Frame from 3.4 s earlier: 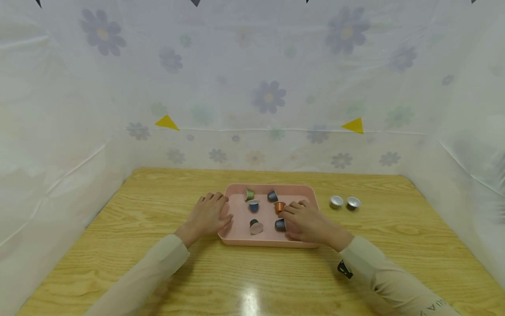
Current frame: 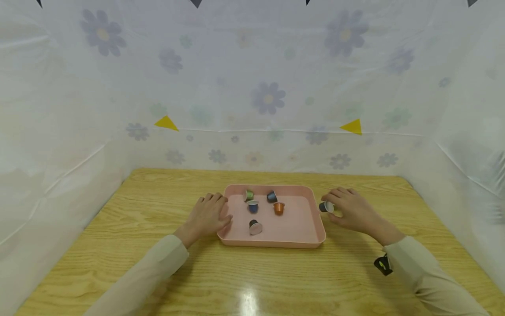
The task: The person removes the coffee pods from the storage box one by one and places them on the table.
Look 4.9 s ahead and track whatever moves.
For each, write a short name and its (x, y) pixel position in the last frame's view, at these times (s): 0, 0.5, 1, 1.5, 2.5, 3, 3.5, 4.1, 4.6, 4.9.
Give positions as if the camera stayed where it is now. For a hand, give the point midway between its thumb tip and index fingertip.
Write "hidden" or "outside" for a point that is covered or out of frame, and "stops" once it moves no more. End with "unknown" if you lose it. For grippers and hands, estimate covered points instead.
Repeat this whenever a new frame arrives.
black coffee pod: (327, 207) (334, 210) (338, 211) (339, 214) (338, 215) (339, 214) (338, 213) (338, 213) hidden hidden
right hand: (327, 207) (336, 210) (339, 212) (339, 215) (338, 216) (337, 214) (333, 210) (324, 208) (315, 208) (309, 210)

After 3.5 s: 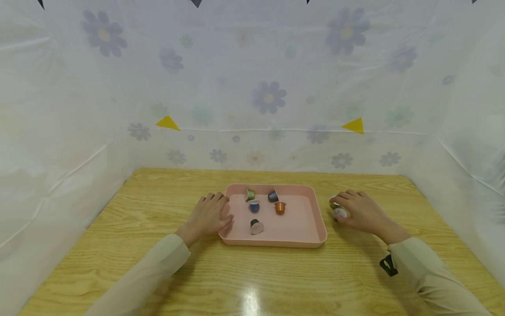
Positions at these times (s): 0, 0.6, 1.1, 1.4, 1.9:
right hand: (334, 209) (325, 208) (316, 208) (311, 210) (302, 211)

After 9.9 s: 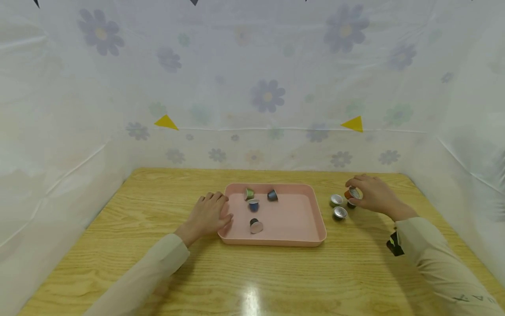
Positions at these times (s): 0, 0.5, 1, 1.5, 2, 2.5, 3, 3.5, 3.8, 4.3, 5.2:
orange coffee pod: (352, 193) (364, 193) (370, 199) (370, 202) stops
right hand: (350, 194) (364, 195) (368, 201) (367, 205) (367, 206) (366, 206) (365, 203) (358, 202) (348, 203) (335, 204) (314, 204)

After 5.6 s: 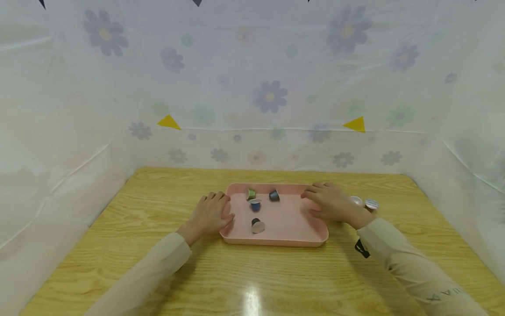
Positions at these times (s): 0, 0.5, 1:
right hand: (307, 205) (297, 202) (291, 200)

